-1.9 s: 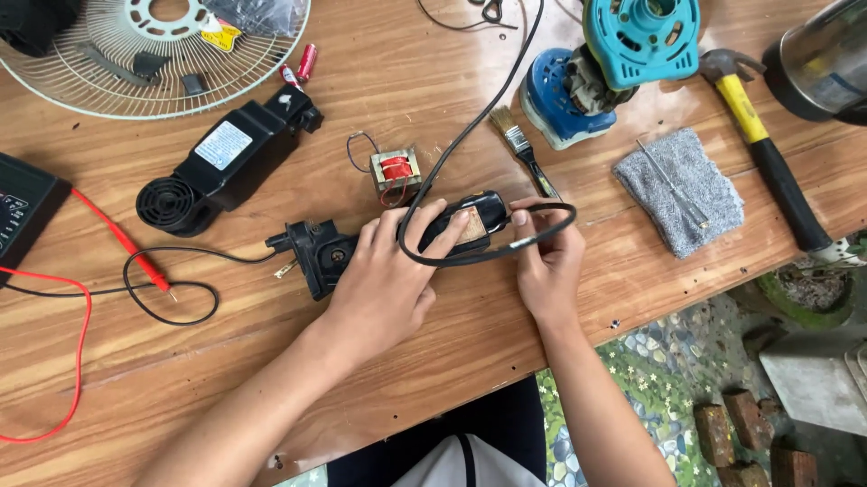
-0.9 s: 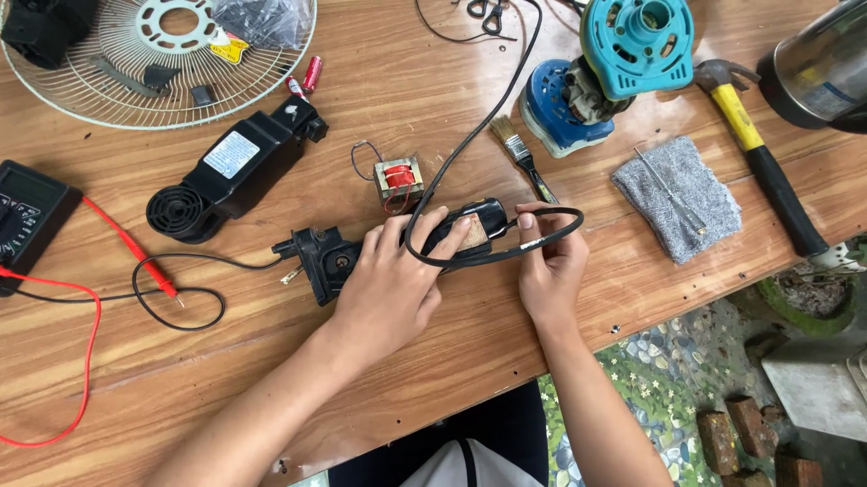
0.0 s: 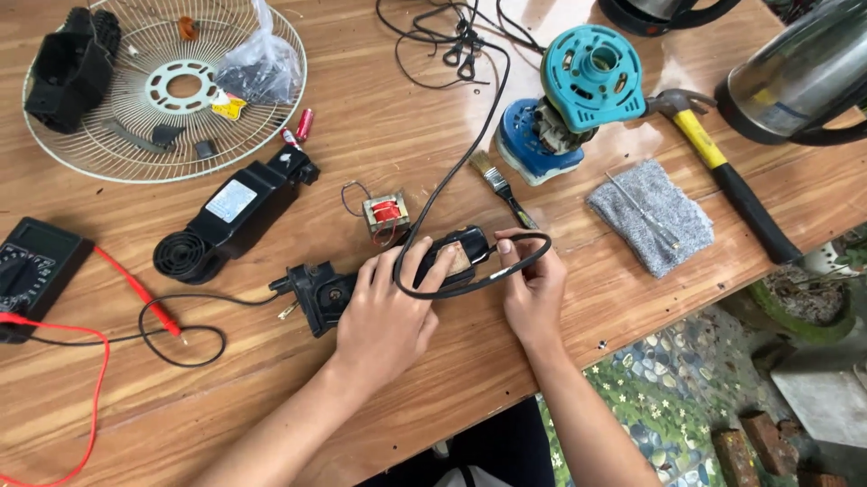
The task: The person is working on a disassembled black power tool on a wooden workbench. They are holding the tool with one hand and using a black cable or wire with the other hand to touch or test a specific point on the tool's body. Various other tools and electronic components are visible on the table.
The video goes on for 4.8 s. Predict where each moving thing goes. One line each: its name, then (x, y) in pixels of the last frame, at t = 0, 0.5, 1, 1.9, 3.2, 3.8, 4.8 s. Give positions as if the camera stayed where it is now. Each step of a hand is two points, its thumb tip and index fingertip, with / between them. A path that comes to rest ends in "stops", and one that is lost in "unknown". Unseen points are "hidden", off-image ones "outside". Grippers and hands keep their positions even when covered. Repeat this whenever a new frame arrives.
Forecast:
black power cable: (504, 272) (503, 262) (504, 280) (492, 297) (498, 303) (494, 307) (526, 309)
left hand: (422, 306)/(452, 251) (455, 344)/(441, 278) (516, 387)/(465, 373) (517, 364)/(477, 371) (517, 371)/(473, 372) (518, 374)/(473, 371) (514, 377)/(466, 364)

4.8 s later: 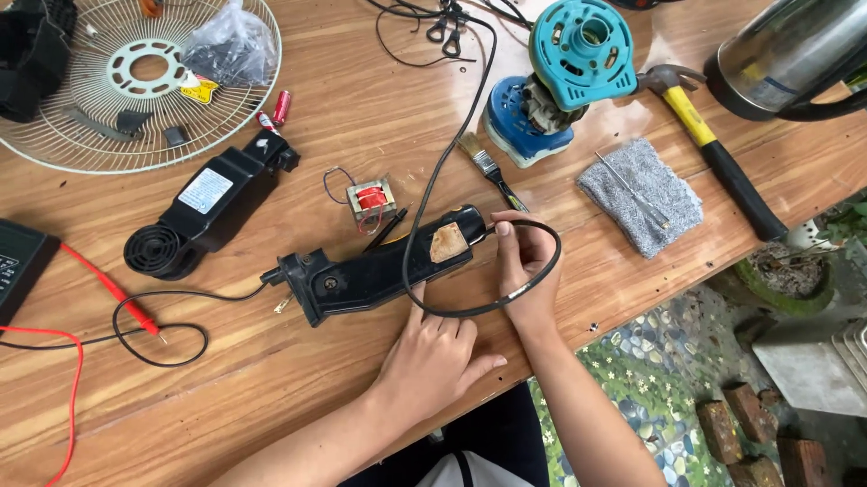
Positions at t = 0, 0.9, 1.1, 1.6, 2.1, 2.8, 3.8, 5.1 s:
black power cable: (518, 292) (522, 292) (526, 286) (496, 288) (511, 294) (512, 290) (476, 299) (460, 323)
left hand: (506, 361)/(458, 350) (509, 366)/(459, 350) (508, 366)/(459, 353) (509, 364)/(458, 353) (513, 374)/(462, 361) (513, 413)/(457, 398) (444, 287)/(449, 244) (447, 290)/(449, 244)
right hand: (504, 220)/(491, 220) (494, 224)/(489, 219) (492, 225)/(488, 222) (491, 226)/(486, 221) (491, 224)/(484, 223) (494, 222)/(486, 222) (477, 233)/(474, 227) (464, 240)/(453, 239)

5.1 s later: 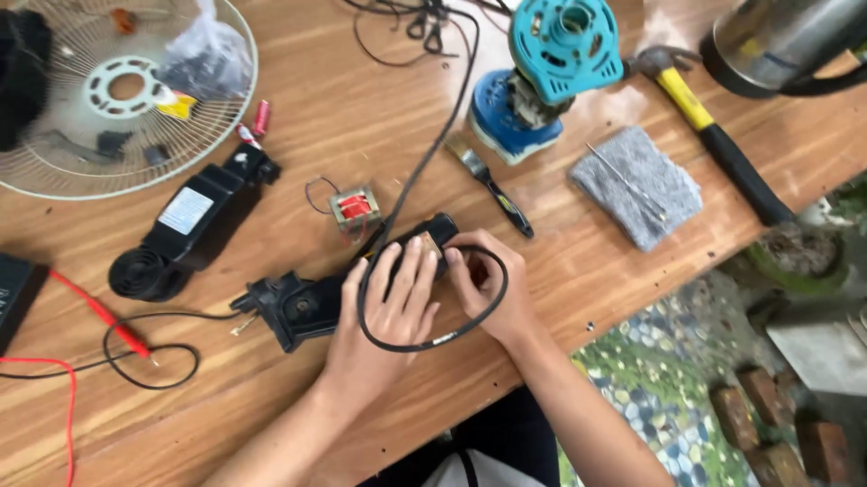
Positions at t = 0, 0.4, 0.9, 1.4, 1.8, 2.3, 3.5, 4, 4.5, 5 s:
black power cable: (444, 338) (449, 323) (468, 285) (480, 286) (433, 333) (428, 369) stops
right hand: (450, 248)/(439, 247) (458, 240)/(450, 243) (470, 234)/(465, 244) (469, 230)/(471, 259) (462, 242)/(456, 251) (566, 346)/(518, 255) (619, 322)/(564, 184) (626, 318)/(599, 182) (623, 308)/(574, 177) (629, 304)/(581, 176)

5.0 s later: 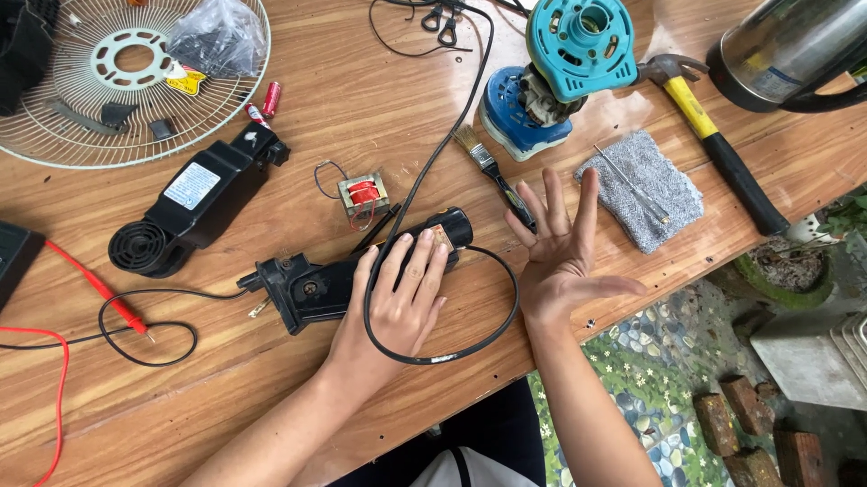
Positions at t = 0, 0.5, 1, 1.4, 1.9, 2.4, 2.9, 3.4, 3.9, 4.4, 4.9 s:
black power cable: (443, 358) (443, 358) (541, 277) (525, 280) (536, 286) (503, 320) (535, 262) (509, 273) (501, 341) (532, 283) (503, 298)
right hand: (635, 303)/(591, 175) (517, 301)/(458, 232) (485, 221)/(484, 236) (473, 227)/(479, 254) (476, 229)/(482, 255) (471, 243)/(467, 233) (484, 227)/(481, 226) (484, 229)/(481, 222) (479, 236)/(474, 230) (473, 229)/(476, 241) (461, 238)/(465, 250)

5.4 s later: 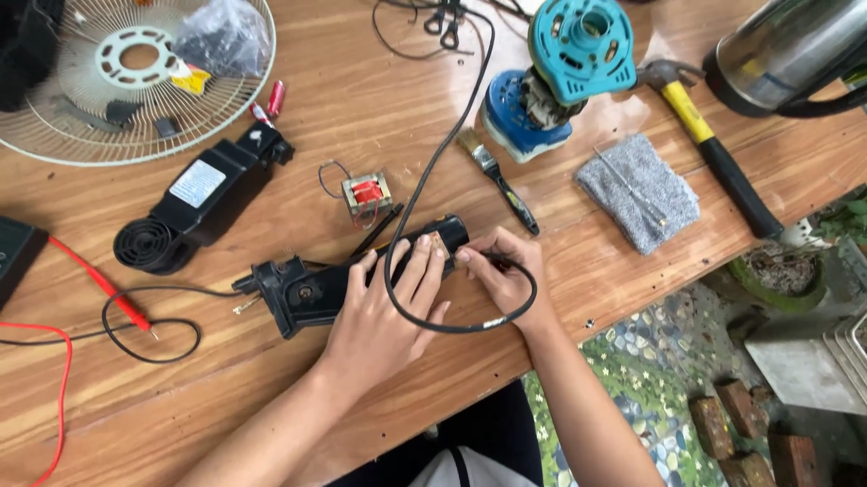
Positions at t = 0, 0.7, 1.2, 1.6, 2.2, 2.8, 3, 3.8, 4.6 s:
black power cable: (494, 322) (439, 348) (439, 348) (439, 348) (430, 335) (555, 247) (555, 255) (491, 318) (509, 292)
left hand: (444, 301)/(440, 253) (441, 294)/(441, 252) (442, 293)/(442, 250) (441, 292)/(440, 251) (441, 293)/(438, 251) (437, 296)/(441, 253) (419, 290)/(443, 250) stops
right hand: (459, 249)/(463, 253) (616, 319)/(522, 276) (619, 332)/(586, 186) (632, 317)/(600, 174) (472, 256)/(461, 263) (490, 219)/(490, 243) (484, 223)/(485, 250) (472, 246)/(464, 237) (475, 238)/(467, 239)

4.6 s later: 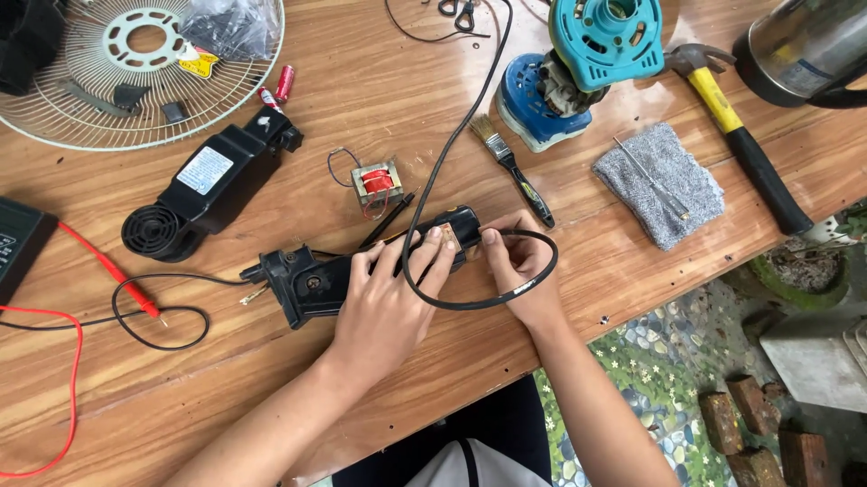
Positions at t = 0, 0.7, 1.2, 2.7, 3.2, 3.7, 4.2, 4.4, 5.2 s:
black power cable: (523, 287) (511, 330) (588, 232) (553, 203) (546, 221) (527, 230) (529, 223) (532, 221) (554, 217)
right hand: (489, 230)/(480, 231) (482, 242)/(485, 244) (495, 224)/(490, 245) (487, 234)/(480, 265) (489, 237)/(482, 265) (480, 236)/(474, 267) (481, 237)/(476, 265) (483, 234)/(475, 259) (482, 229)/(479, 267)

